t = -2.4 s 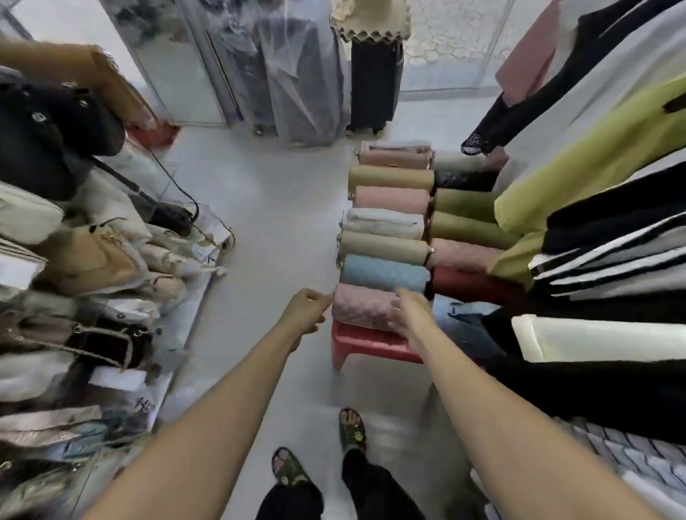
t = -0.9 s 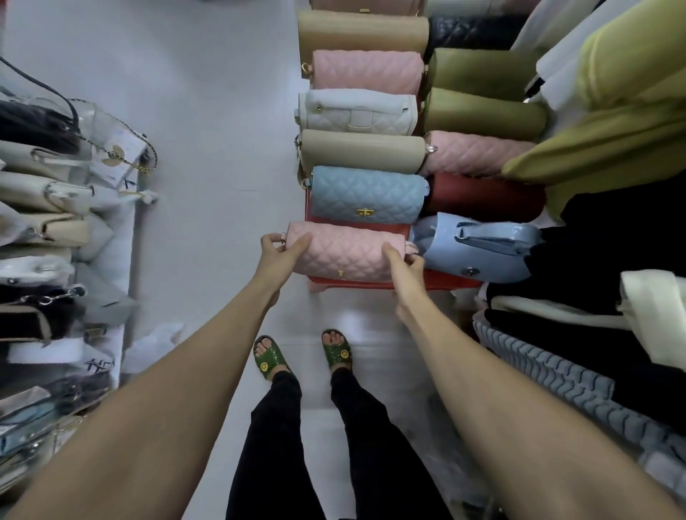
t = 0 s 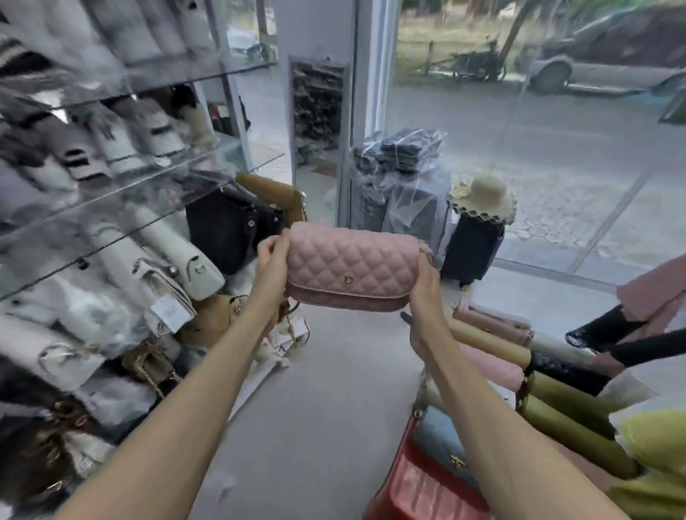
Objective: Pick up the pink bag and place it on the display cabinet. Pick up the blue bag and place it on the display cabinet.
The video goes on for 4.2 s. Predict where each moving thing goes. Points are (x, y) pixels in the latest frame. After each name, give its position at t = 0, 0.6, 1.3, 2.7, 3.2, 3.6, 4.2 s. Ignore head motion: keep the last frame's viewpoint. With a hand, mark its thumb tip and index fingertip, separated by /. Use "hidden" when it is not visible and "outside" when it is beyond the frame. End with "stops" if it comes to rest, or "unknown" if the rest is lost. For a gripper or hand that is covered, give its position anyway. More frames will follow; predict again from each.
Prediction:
dusty pink quilted bag with gold D clasp: (352, 268) (251, 107) (224, 25) (218, 25) (207, 27) stops
left hand: (288, 229)/(291, 239) (154, 45)/(180, 67) outside (181, 0)/(172, 3) (314, 69)/(310, 81) (413, 184)/(398, 192) (438, 355)/(432, 364)
right hand: (423, 257)/(415, 260) (319, 68)/(313, 88) outside (268, 28)/(268, 35) (353, 80)/(348, 87) (454, 202)/(448, 205) (503, 392)/(497, 393)

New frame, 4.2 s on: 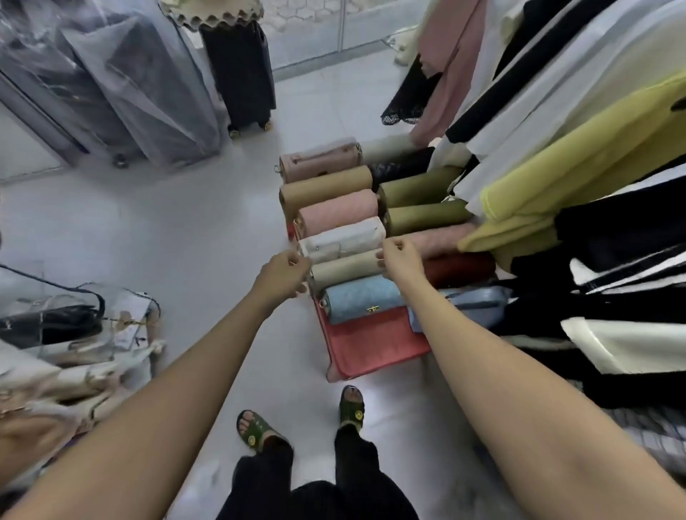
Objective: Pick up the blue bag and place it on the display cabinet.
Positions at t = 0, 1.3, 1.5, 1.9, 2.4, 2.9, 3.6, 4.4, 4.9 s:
light blue quilted bag: (363, 298) (349, 307) (348, 304) (339, 313) (281, 269) (91, 181) hidden hidden hidden
left hand: (308, 257)/(308, 270) (318, 304)/(307, 301) (314, 301)/(301, 305) (297, 299)/(292, 302) (210, 263)/(198, 273) outside unknown
right hand: (383, 243)/(379, 247) (382, 293)/(398, 294) (374, 293)/(385, 296) (368, 310)/(378, 311) (326, 246)/(337, 250) (205, 133)/(209, 139) unknown

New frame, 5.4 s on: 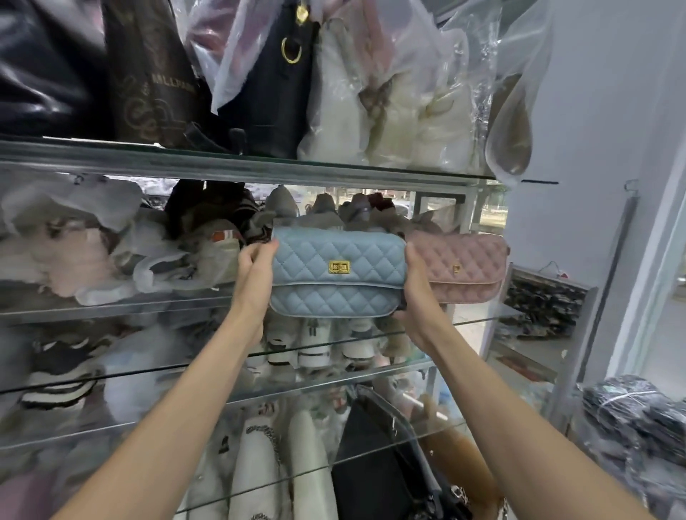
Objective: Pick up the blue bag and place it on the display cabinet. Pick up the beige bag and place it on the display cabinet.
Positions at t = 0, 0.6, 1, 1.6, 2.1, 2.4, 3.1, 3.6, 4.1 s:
light blue quilted bag: (338, 272) (331, 273) (333, 275) (311, 278) stops
left hand: (272, 239)/(271, 245) (274, 254)/(262, 251) (276, 257)/(265, 254) (296, 268)/(296, 291) (417, 453)/(382, 493) outside unknown
right hand: (406, 244)/(383, 251) (381, 241)/(378, 248) (389, 248)/(383, 249) (425, 280)/(419, 282) outside unknown

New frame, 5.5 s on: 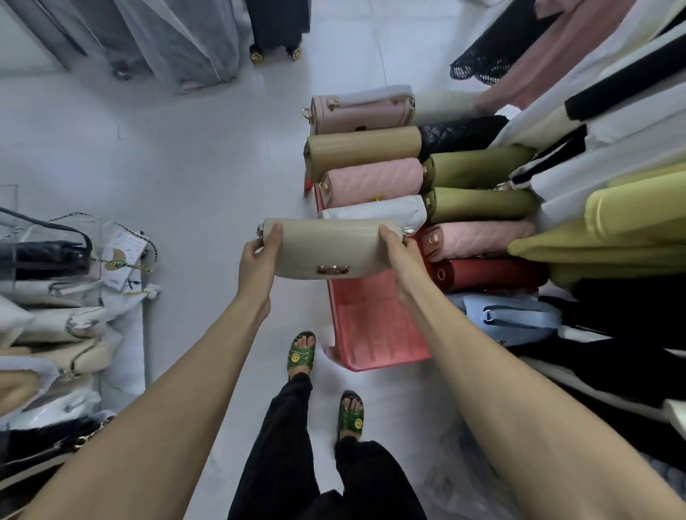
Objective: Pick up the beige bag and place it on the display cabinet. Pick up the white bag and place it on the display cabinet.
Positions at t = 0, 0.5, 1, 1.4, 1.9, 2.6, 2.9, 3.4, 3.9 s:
smooth beige bag with metal clasp: (330, 249) (233, 236) hidden hidden hidden hidden hidden hidden hidden
left hand: (275, 225)/(268, 235) outside/(82, 225) unknown
right hand: (380, 226)/(391, 233) (382, 133)/(372, 139) unknown

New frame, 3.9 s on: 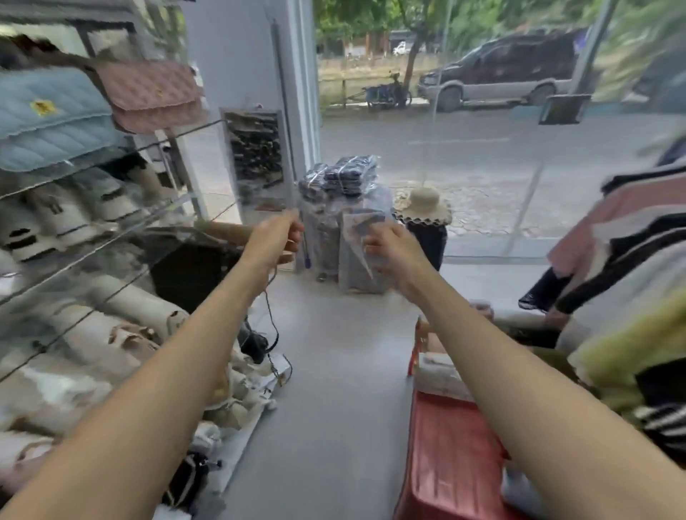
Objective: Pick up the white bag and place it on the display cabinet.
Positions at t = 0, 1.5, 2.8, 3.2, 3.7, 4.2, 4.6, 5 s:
white quilted bag with top handle: (443, 376) (450, 365) (439, 379) (425, 362) (410, 308) (341, 226) (168, 196) outside
left hand: (296, 213)/(303, 231) (428, 348)/(411, 355) (411, 352)/(403, 362) (392, 337)/(390, 346) (362, 287)/(367, 295) (257, 216)/(282, 220) outside/(58, 183) outside
right hand: (372, 223)/(365, 231) (484, 359)/(496, 368) (469, 373)/(478, 391) (468, 350)/(463, 368) (464, 306)/(447, 308) (417, 209)/(393, 215) (278, 162)/(251, 172) (17, 158)/outside

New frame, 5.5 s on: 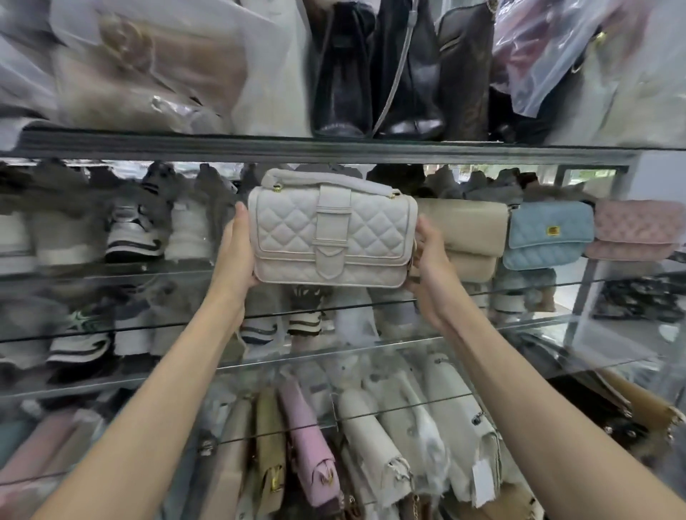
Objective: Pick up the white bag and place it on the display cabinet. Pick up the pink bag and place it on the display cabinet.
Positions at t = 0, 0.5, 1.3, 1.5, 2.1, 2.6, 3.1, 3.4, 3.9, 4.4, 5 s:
white quilted bag with top handle: (332, 231) (288, 239) (297, 245) (297, 245) hidden hidden hidden hidden hidden hidden hidden
left hand: (234, 202)/(257, 207) (208, 216)/(235, 220) (228, 228)/(232, 240) (318, 231)/(320, 243) outside outside outside outside outside outside outside
right hand: (418, 219)/(387, 223) (344, 214)/(355, 219) (393, 226)/(405, 231) (484, 233)/(486, 237) outside unknown

